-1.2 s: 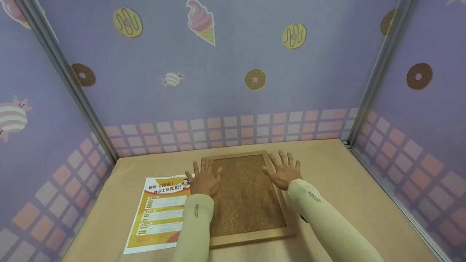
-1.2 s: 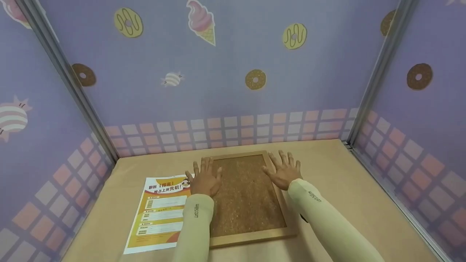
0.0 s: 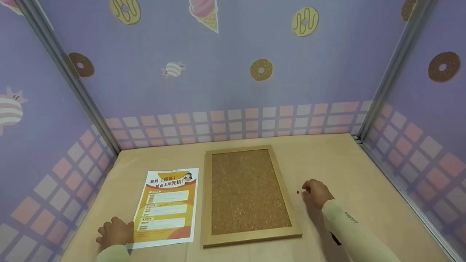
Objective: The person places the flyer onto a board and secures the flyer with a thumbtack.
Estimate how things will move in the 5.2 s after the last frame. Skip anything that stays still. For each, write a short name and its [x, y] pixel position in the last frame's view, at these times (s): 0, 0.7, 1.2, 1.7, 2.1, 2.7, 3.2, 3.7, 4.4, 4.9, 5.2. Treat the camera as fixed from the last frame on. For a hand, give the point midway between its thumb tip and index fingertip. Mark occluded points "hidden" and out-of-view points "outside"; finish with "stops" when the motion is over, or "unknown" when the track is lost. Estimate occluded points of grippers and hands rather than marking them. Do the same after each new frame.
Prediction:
orange and white flyer: [166, 206] [167, 205] [166, 199] [175, 186] [201, 181] [223, 182] [227, 186] [229, 180] [242, 184] [247, 186] [247, 185]
right hand: [301, 188] [295, 190] [295, 190] [298, 185] [302, 183] [304, 183] [303, 183] [302, 184] [301, 184] [291, 176] [279, 170]

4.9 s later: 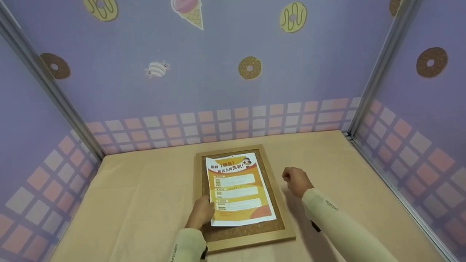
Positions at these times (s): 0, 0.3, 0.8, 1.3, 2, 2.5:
red thumbtack: hidden hidden [257, 162] [245, 161] [236, 156] [233, 156]
right hand: [282, 176] [271, 171] [255, 161] [243, 156] [234, 155] [231, 154]

